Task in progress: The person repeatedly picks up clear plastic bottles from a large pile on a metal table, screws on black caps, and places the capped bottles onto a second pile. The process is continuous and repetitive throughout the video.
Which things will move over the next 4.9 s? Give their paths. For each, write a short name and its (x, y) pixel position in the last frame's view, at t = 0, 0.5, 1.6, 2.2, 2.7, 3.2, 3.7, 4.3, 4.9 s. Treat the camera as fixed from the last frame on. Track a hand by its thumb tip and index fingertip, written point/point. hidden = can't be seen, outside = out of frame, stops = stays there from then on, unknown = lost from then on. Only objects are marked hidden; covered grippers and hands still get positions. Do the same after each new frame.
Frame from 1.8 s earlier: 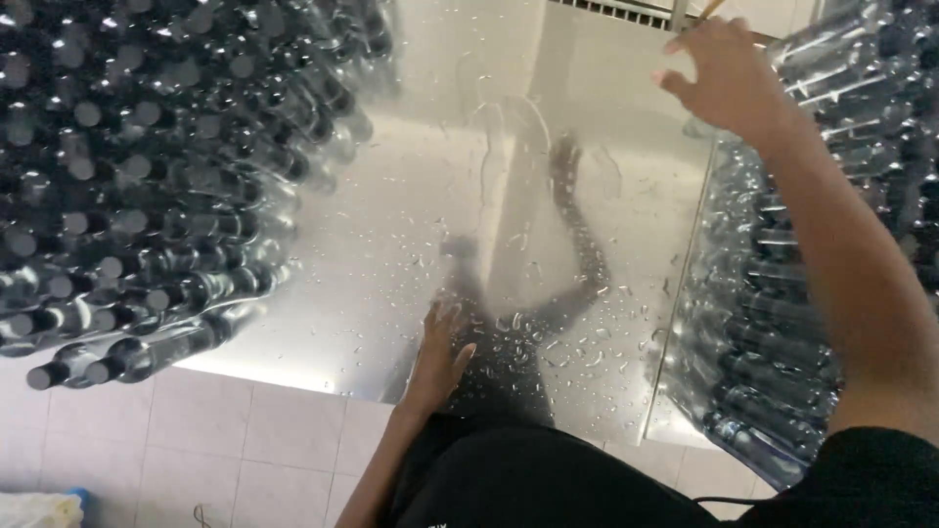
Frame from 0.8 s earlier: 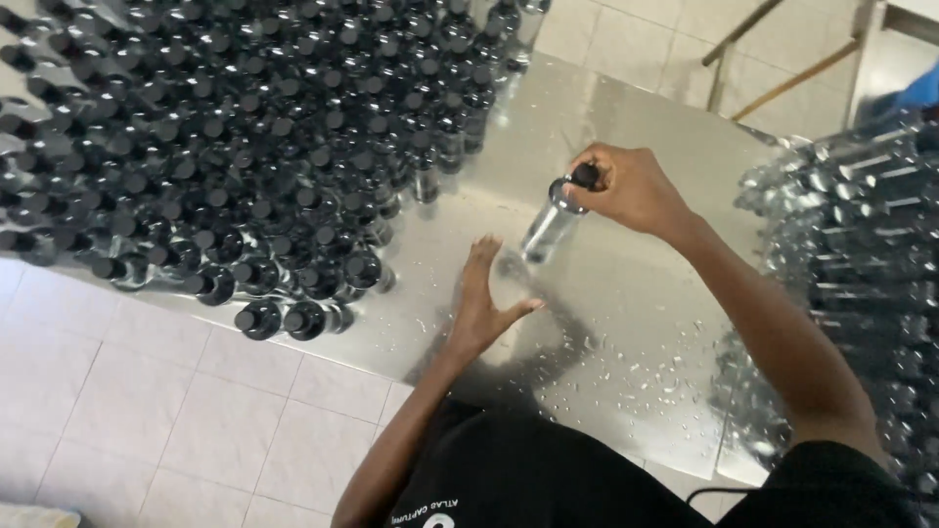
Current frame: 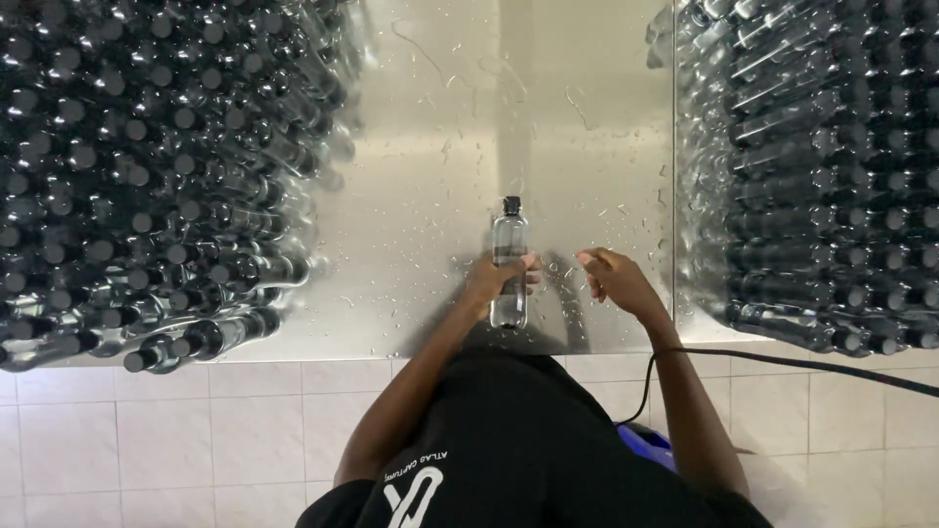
clear plastic bottle with black cap: (509, 267) (525, 274) (517, 319) (547, 281) (588, 213) (710, 61) (746, 11) hidden hidden
left hand: (531, 257)/(528, 257) (544, 291)/(541, 275) (540, 337)/(538, 331) (558, 304)/(557, 270) (576, 231)/(608, 199) (564, 248)/(548, 192) (529, 282)/(503, 240) (478, 291)/(449, 251) (392, 290)/(351, 261)
right hand: (580, 255)/(582, 256) (579, 223)/(567, 206) (572, 276)/(588, 277) (606, 248)/(613, 275) (653, 202)/(647, 209) (736, 30)/(749, 36) outside (569, 48)/(570, 27) (259, 151)/(260, 130)

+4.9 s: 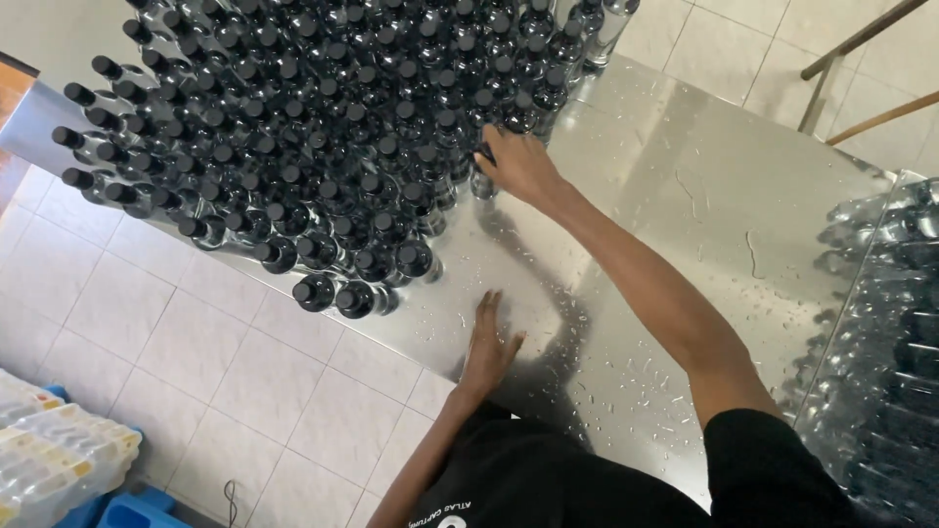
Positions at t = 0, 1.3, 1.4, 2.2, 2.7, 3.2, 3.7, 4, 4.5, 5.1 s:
clear plastic bottle with black cap: (483, 173) (618, 357) (621, 362) (628, 390) (626, 440) (680, 385) (852, 344) outside outside hidden
left hand: (523, 332)/(498, 289) (641, 374)/(628, 366) (641, 381)/(629, 372) (629, 423)/(629, 379) (636, 469)/(640, 467) (694, 388)/(715, 388) (794, 377)/(825, 305) (681, 386)/(684, 326) (623, 397)/(626, 344) (552, 384)/(548, 336)
right hand: (477, 163)/(486, 146) (704, 349)/(693, 339) (709, 343)/(698, 327) (696, 379)/(712, 419) (693, 451)/(698, 426) (713, 429)/(730, 456) (903, 339)/(900, 334) outside outside (899, 239)/(898, 230)

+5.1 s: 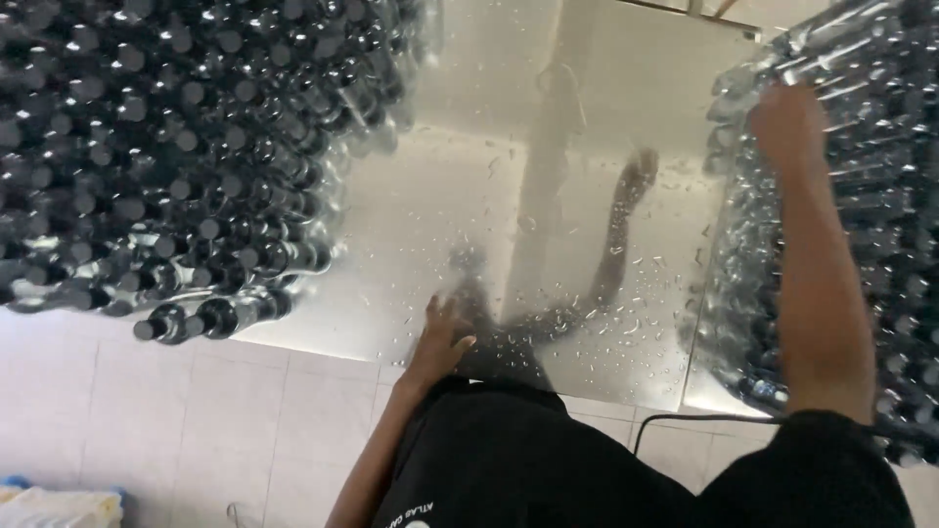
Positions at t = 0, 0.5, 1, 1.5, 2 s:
clear plastic bottle with black cap: hidden hidden (376, 71) (369, 148) (503, 290)
left hand: (473, 342)/(459, 297) (446, 331)/(436, 291) (451, 323)/(435, 287) (424, 278)/(377, 241) (529, 301)/(523, 294)
right hand: (765, 111)/(765, 101) (742, 150)/(752, 148) (433, 68)/(439, 45) (375, 128)/(384, 112) (580, 211)/(567, 211)

